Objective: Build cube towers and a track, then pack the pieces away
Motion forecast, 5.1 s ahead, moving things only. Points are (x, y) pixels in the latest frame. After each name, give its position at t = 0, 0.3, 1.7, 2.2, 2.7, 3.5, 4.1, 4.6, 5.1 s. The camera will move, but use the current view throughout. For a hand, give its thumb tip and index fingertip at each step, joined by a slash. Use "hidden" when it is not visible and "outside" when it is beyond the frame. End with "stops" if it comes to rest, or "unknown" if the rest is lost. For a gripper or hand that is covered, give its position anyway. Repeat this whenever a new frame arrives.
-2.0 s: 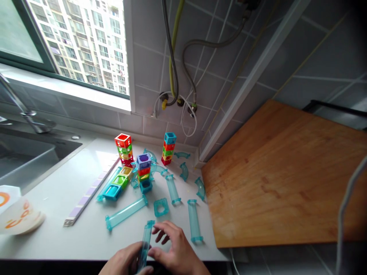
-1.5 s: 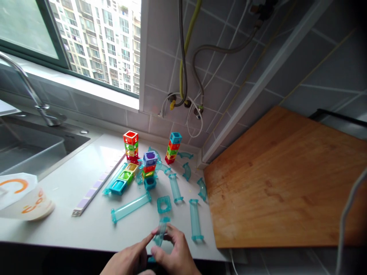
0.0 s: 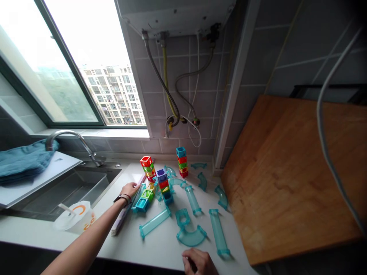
lilac and white snake twist puzzle: (128, 204) (127, 205) (184, 266) (184, 238) (184, 218) (150, 223) (162, 216) (154, 224) (159, 203)
left hand: (140, 186)/(137, 184) (136, 188)/(133, 188) (190, 274)/outside unknown
right hand: (185, 259)/(182, 261) (186, 260)/(181, 262) (187, 236)/(187, 247) unknown

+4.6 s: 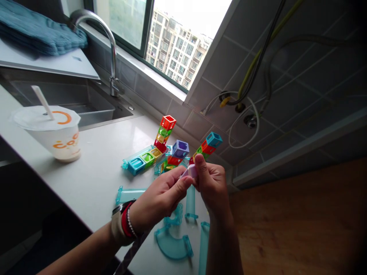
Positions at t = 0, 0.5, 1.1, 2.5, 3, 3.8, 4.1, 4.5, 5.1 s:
lilac and white snake twist puzzle: (158, 216) (179, 185) (151, 216) (180, 180) (177, 176) (166, 195) (171, 196) (163, 192) (173, 191)
left hand: (194, 176)/(190, 189) (191, 187)/(186, 186) (190, 177)/(187, 192) (189, 179)/(185, 186) (186, 174)/(181, 184) (180, 162)/(191, 172) (176, 165)/(184, 178) (169, 162)/(162, 210) (181, 163)/(181, 193)
right hand: (195, 159)/(200, 186) (194, 155)/(193, 182) (187, 169)/(195, 187) (189, 160)/(193, 175) (188, 156)/(188, 170) (180, 163)/(178, 156) (178, 166)/(178, 151) (190, 168)/(182, 155) (200, 155)/(192, 151)

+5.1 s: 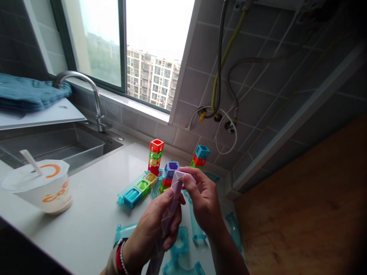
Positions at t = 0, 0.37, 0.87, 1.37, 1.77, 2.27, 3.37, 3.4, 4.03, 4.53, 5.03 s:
lilac and white snake twist puzzle: (167, 218) (169, 219) (176, 205) (177, 201) (177, 202) (177, 205) (169, 210) (169, 210) (182, 188) (171, 235) (178, 228)
left hand: (172, 187)/(177, 218) (181, 192)/(184, 203) (187, 203)/(184, 215) (184, 203)/(184, 213) (181, 201)/(182, 212) (183, 204)/(185, 216) (178, 207)/(180, 204) (179, 208)/(180, 204) (185, 200)/(181, 217) unknown
right hand: (185, 176)/(179, 174) (187, 174)/(182, 178) (186, 181)/(185, 192) (189, 175)/(181, 188) (190, 186)/(178, 187) (189, 189)/(176, 192) (173, 194)/(170, 183) (173, 193)/(170, 183) (176, 187)/(176, 179) (181, 234)/(176, 196) (200, 202)/(176, 190)

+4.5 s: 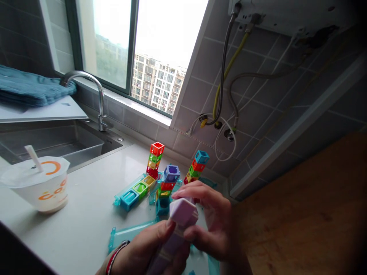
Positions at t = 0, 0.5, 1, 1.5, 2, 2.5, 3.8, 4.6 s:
lilac and white snake twist puzzle: (174, 237) (179, 231) (183, 229) (179, 227) (178, 229) (173, 228) (173, 192) (178, 190)
right hand: (184, 236)/(179, 199) (202, 207)/(177, 193) (199, 197)/(177, 190) (198, 193)/(179, 189) (198, 197)/(176, 193) (194, 210)/(178, 187) (174, 193)/(178, 173) (175, 190)/(178, 192)

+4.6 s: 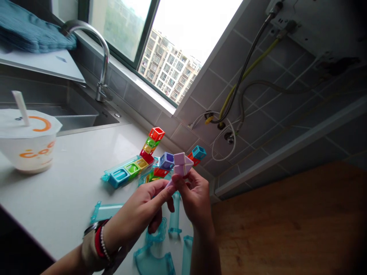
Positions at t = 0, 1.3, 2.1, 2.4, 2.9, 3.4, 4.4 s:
lilac and white snake twist puzzle: (175, 177) (165, 213) (165, 204) (164, 201) (172, 170) (168, 168) (163, 172)
left hand: (176, 188)/(175, 204) (173, 191)/(183, 216) (164, 191)/(170, 205) (165, 187)/(176, 202) (179, 188)/(176, 199) (176, 182)/(172, 194) (173, 183)/(169, 189)
right hand: (173, 177)/(174, 179) (187, 192)/(183, 179) (191, 188)/(180, 176) (184, 186)/(174, 171) (178, 178)/(176, 174) (181, 175)/(173, 162) (170, 181)/(168, 161)

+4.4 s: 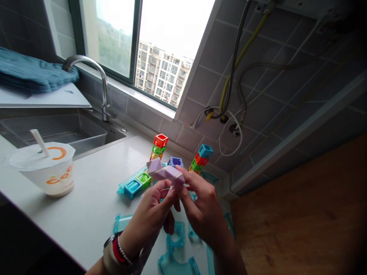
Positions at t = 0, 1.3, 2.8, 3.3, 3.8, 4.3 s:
lilac and white snake twist puzzle: (169, 178) (179, 179) (171, 204) (165, 220) (165, 215) (164, 211)
left hand: (181, 188)/(179, 194) (187, 195)/(192, 196) (179, 189)/(186, 209) (177, 194)/(166, 241) (174, 192)/(176, 224) (179, 189)/(181, 203)
right hand: (177, 186)/(171, 167) (178, 187)/(184, 194) (179, 186)/(185, 194) (179, 197)/(189, 203) (182, 188)/(189, 197) (194, 173)/(188, 191)

